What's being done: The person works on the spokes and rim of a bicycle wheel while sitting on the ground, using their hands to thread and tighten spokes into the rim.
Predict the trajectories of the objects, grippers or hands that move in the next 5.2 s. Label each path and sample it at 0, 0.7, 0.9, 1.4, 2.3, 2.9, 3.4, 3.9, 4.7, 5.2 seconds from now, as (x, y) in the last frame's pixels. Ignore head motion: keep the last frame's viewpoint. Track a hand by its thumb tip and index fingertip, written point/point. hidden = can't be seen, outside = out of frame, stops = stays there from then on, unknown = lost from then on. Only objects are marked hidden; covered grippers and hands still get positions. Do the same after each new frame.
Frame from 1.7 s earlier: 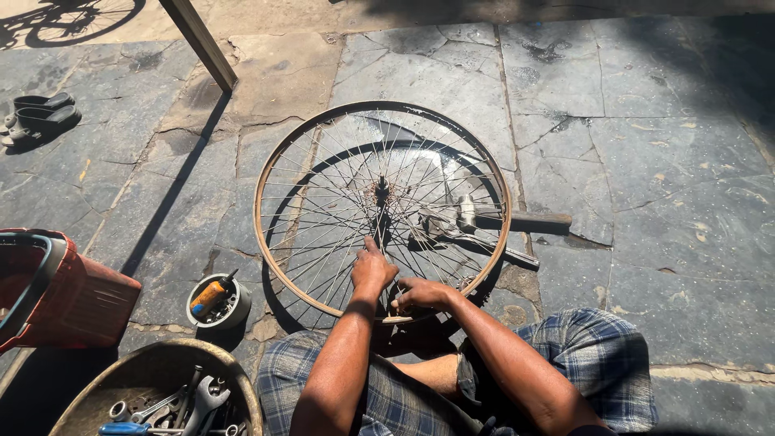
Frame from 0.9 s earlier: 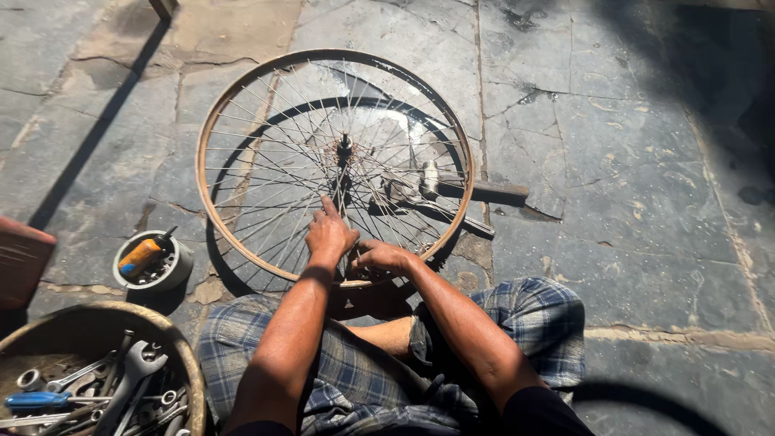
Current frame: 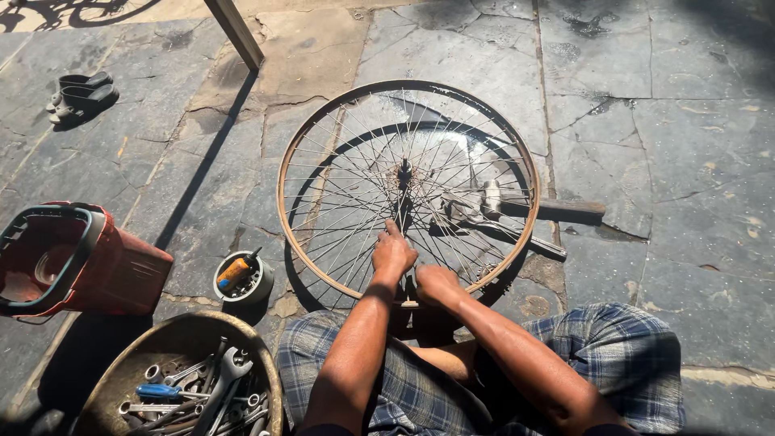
rusty spoked bicycle wheel: (408, 190) (408, 190) (387, 159) (393, 182) (396, 193) (395, 194) (396, 194) (393, 191) (394, 195) (455, 188)
left hand: (415, 251)/(383, 217) (416, 251)/(386, 218) (403, 225)/(369, 190) (405, 249)/(377, 219) (404, 251)/(377, 220) (401, 249)/(377, 223) (401, 252)/(375, 221) (404, 246)/(377, 219) (401, 250)/(377, 220) (438, 243)/(413, 218)
right hand: (422, 291)/(425, 285) (424, 288)/(425, 285) (398, 265)/(410, 258) (409, 293)/(415, 289) (410, 289)/(403, 277) (415, 290)/(409, 291) (406, 295)/(407, 277) (413, 288)/(417, 284) (404, 291)/(407, 281) (446, 292)/(453, 290)

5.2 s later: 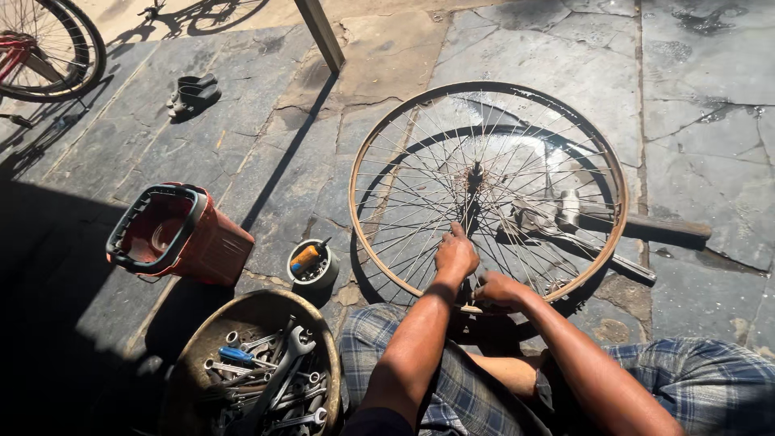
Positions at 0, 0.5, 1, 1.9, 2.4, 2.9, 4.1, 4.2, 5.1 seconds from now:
rusty spoked bicycle wheel: (487, 195) (458, 191) (443, 184) (447, 225) (452, 223) (447, 225) (446, 221) (443, 196) (443, 188)
small metal spoke key: hidden hidden (444, 293) (435, 278) (450, 271) (450, 260) (443, 284) (450, 284) (456, 303)
left hand: (464, 248)/(441, 220) (448, 253)/(423, 219) (443, 244)/(424, 215) (435, 227)/(435, 232) (444, 226)/(435, 219) (438, 227)/(430, 222) (447, 233)/(437, 223) (452, 233)/(439, 226) (457, 248)/(447, 245)
right hand: (465, 298)/(472, 297) (445, 298)/(451, 287) (450, 295)/(453, 290) (431, 272)/(433, 269) (447, 263)/(447, 261) (450, 259)/(448, 258) (448, 278)/(442, 277) (445, 278)/(446, 281) (448, 295)/(448, 294)

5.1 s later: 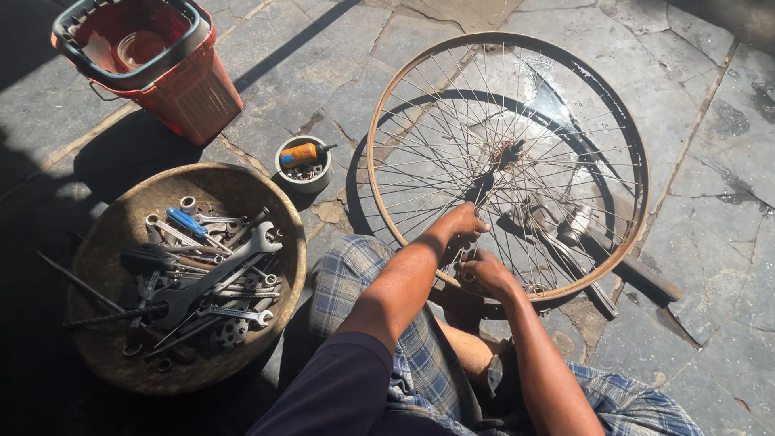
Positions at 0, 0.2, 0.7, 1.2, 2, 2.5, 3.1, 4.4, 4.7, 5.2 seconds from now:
rusty spoked bicycle wheel: (506, 165) (505, 162) (511, 170) (519, 170) (529, 161) (515, 154) (503, 176) (527, 165) (528, 161) (529, 154)
small metal spoke key: (465, 274) (467, 270) (468, 275) (472, 275) (472, 262) (471, 252) hidden hidden hidden hidden
left hand: (488, 226)/(478, 219) (490, 225)/(480, 216) (494, 229)/(483, 224) (497, 228)/(484, 233) (501, 220)/(493, 223) (500, 215)/(489, 208) (500, 217)/(489, 212) (480, 260)/(474, 254) (475, 261)/(474, 255) (479, 251)/(473, 249)
right hand: (461, 264)/(460, 263) (474, 268)/(461, 261) (473, 272)/(468, 268) (467, 264)/(467, 265) (467, 261)/(483, 262) (467, 251)/(475, 258) (478, 252)/(483, 254) (486, 243)/(477, 241) (486, 246)/(474, 241) (477, 248)/(470, 242)

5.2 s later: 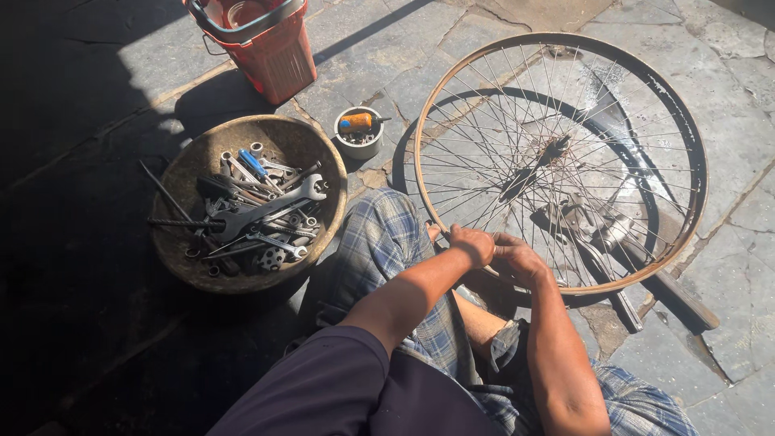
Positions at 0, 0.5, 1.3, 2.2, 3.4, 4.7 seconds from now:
rusty spoked bicycle wheel: (559, 161) (563, 160) (559, 165) (537, 158) (517, 208) (556, 153)
left hand: (490, 251)/(484, 249) (491, 231)/(478, 225) (489, 254)/(489, 249) (504, 266)/(498, 262) (502, 230)/(502, 219) (513, 242)/(507, 232)
right hand: (488, 248)/(483, 242) (489, 239)/(498, 240) (496, 254)/(496, 251) (553, 271)/(550, 262) (580, 267)/(580, 267) (523, 256)/(535, 268)

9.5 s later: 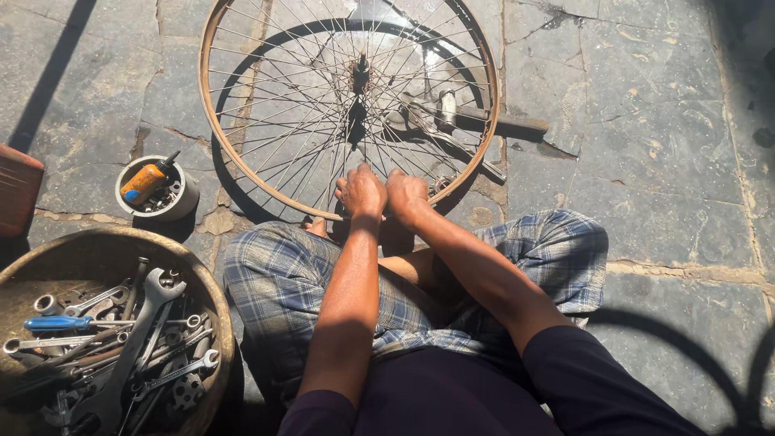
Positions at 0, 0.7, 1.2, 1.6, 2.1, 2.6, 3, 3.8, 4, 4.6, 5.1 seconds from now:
rusty spoked bicycle wheel: (350, 90) (356, 94) (361, 95) (362, 91) (357, 86) (358, 90) (359, 92) (362, 93) stops
left hand: (373, 175)/(367, 173) (374, 181)/(364, 172) (398, 184)/(393, 179) (400, 165)/(382, 169) (399, 167)/(381, 176) (389, 166)/(377, 178) (388, 165)/(379, 182) (395, 163)/(380, 181) (392, 166)/(382, 182) (382, 170)/(375, 182) (387, 168)/(381, 186)
right hand: (397, 190)/(402, 181) (393, 199)/(400, 192) (397, 198)/(397, 200) (390, 197)/(380, 184) (394, 189)/(398, 195) (389, 187)/(398, 181) (396, 197)/(397, 187) (402, 193)/(400, 176) (398, 188)/(395, 170) (390, 197)/(400, 176) (399, 199)/(400, 190)

